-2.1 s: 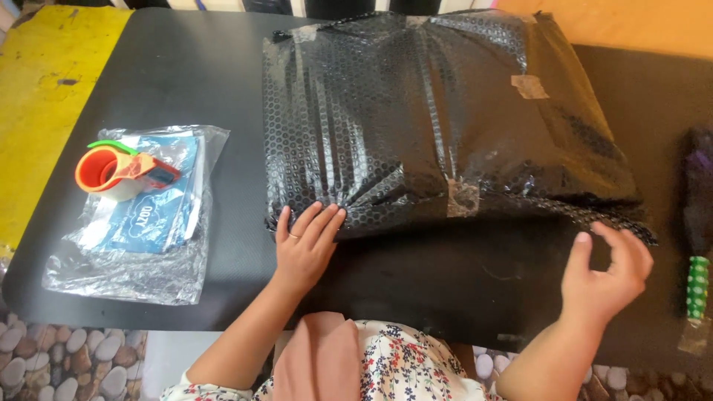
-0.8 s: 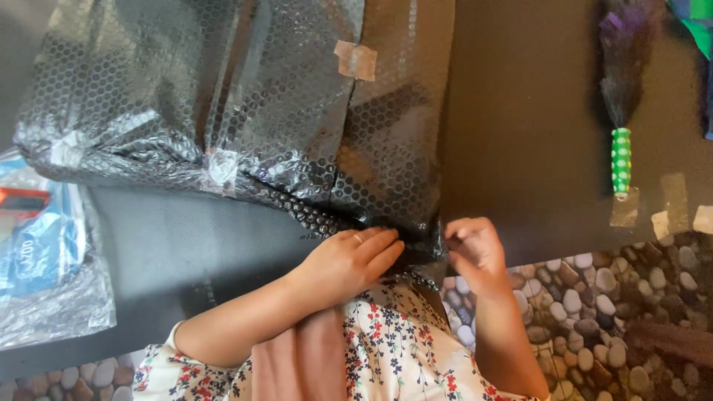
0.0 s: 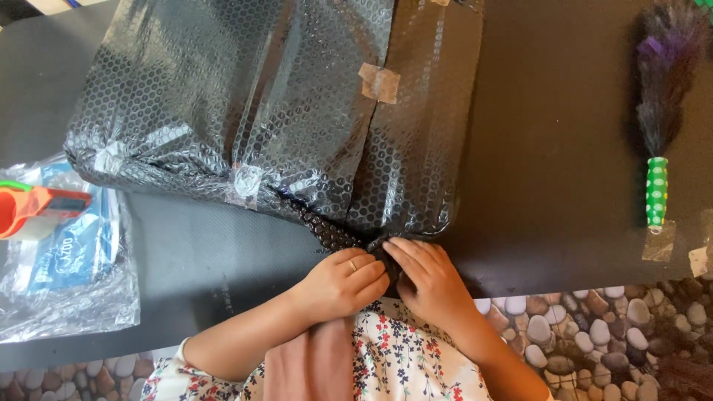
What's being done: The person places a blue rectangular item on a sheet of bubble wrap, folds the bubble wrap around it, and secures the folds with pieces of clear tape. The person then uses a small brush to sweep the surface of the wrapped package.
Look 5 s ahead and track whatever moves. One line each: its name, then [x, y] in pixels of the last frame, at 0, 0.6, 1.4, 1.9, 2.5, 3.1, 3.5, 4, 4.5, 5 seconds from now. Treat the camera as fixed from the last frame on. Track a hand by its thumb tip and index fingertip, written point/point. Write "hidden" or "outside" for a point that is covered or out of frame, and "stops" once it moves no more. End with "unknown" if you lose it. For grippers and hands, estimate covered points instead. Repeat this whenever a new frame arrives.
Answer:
black bubble-wrapped package: [284, 106] [287, 99] [293, 97] [355, 97] [276, 95] [273, 102] [269, 104] [259, 101] [261, 103] [273, 101]
piece of clear tape: hidden hidden outside outside outside [397, 214] [403, 211] [401, 216] [401, 224] [494, 190]
left hand: [391, 282]/[387, 280] [425, 241]/[428, 239] [419, 259]/[431, 230] [431, 255]/[426, 224] [431, 263]/[425, 224] [423, 251]/[422, 243] [419, 250]/[423, 240] [390, 312]/[406, 299] [81, 165]/[30, 150] [121, 159]/[79, 160]
right hand: [402, 273]/[385, 245] [411, 258]/[436, 240] [447, 228]/[462, 225] outside outside [397, 217]/[396, 212] [405, 209]/[418, 176] [402, 220]/[392, 210] [391, 216]/[394, 210] [431, 218]/[429, 201]

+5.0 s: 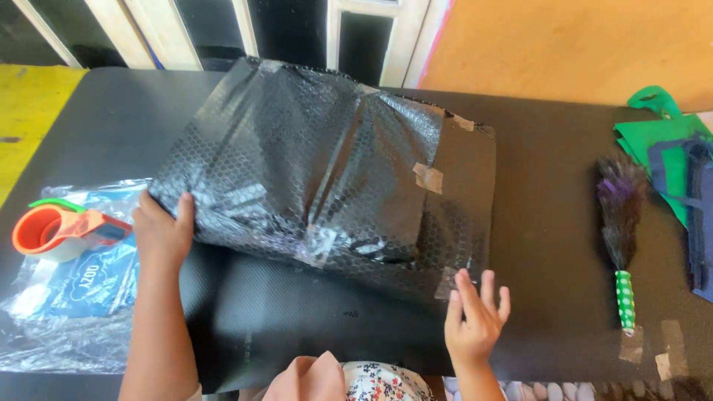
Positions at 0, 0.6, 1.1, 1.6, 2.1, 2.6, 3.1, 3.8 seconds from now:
black bubble-wrapped package: [340, 176] [361, 194] [360, 202] [362, 198] [358, 197] [353, 196] [360, 195] [355, 199]
feather duster with green handle: [622, 239] [622, 239] [617, 229] [534, 119] [346, 120] [318, 175] [309, 227] [388, 188]
left hand: [186, 198]/[144, 193] [211, 265]/[179, 257] [189, 275]/[168, 261] [192, 252]/[168, 222] [197, 252]/[177, 220] [196, 256]/[181, 223] [196, 262]/[179, 234] [192, 259]/[179, 228]
right hand: [459, 293]/[459, 278] [508, 269]/[521, 257] [605, 269]/[657, 273] [531, 229]/[550, 195] [411, 179]/[408, 156] [414, 207]/[406, 184] [418, 230]/[405, 212] [486, 233]/[479, 215]

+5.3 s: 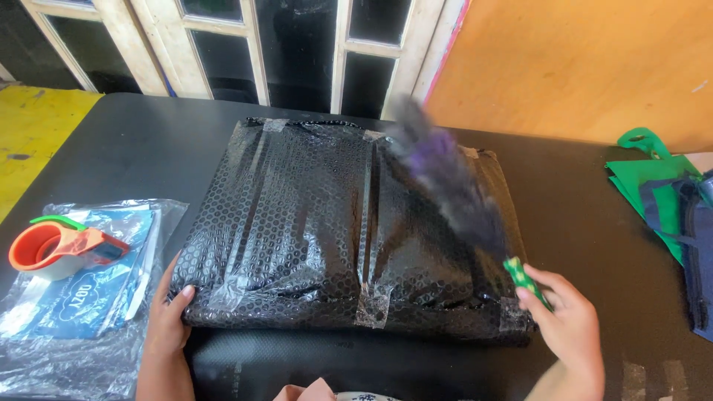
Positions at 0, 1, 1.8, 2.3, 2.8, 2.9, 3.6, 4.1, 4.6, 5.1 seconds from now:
black bubble-wrapped package: [359, 225] [361, 229] [358, 230] [373, 235] [365, 234] [363, 234] [364, 236] [368, 235] stops
feather duster with green handle: [466, 200] [470, 252] [527, 234] [378, 161] [462, 161] [459, 166] [456, 173] [471, 172] [272, 258] [262, 284]
left hand: [191, 286]/[182, 254] [190, 287]/[181, 255] [189, 290]/[181, 256] [195, 307]/[212, 273] [197, 300]/[212, 270] [198, 300]/[213, 269] [196, 301]/[208, 270] [195, 302]/[208, 269] [120, 306]/[135, 267] [125, 304]/[121, 268]
right hand: [521, 294]/[527, 269] [560, 348]/[558, 324] [572, 328]/[577, 309] [475, 249]/[473, 242] [508, 204]/[505, 193] [480, 200]/[482, 195] [475, 228]/[480, 224] [486, 214]/[487, 211] [373, 288]/[367, 278] [365, 325]/[358, 312]

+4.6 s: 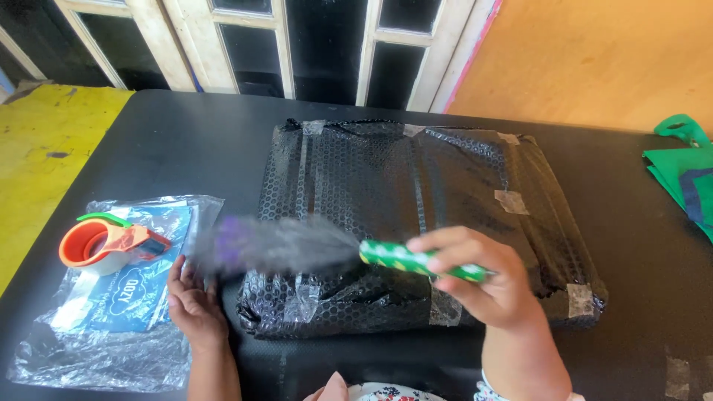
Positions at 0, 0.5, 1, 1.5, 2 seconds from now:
feather duster with green handle: [334, 250] [331, 276] [333, 260] [445, 151] [661, 340]
left hand: [172, 296]/[180, 259] [175, 294]/[167, 259] [179, 289]/[176, 256] [184, 288]/[185, 254] [193, 282]/[198, 253]
right hand: [439, 280]/[434, 270] [439, 317]/[430, 304] [420, 312]/[412, 304] [528, 239]/[536, 228] [703, 387]/[706, 368]

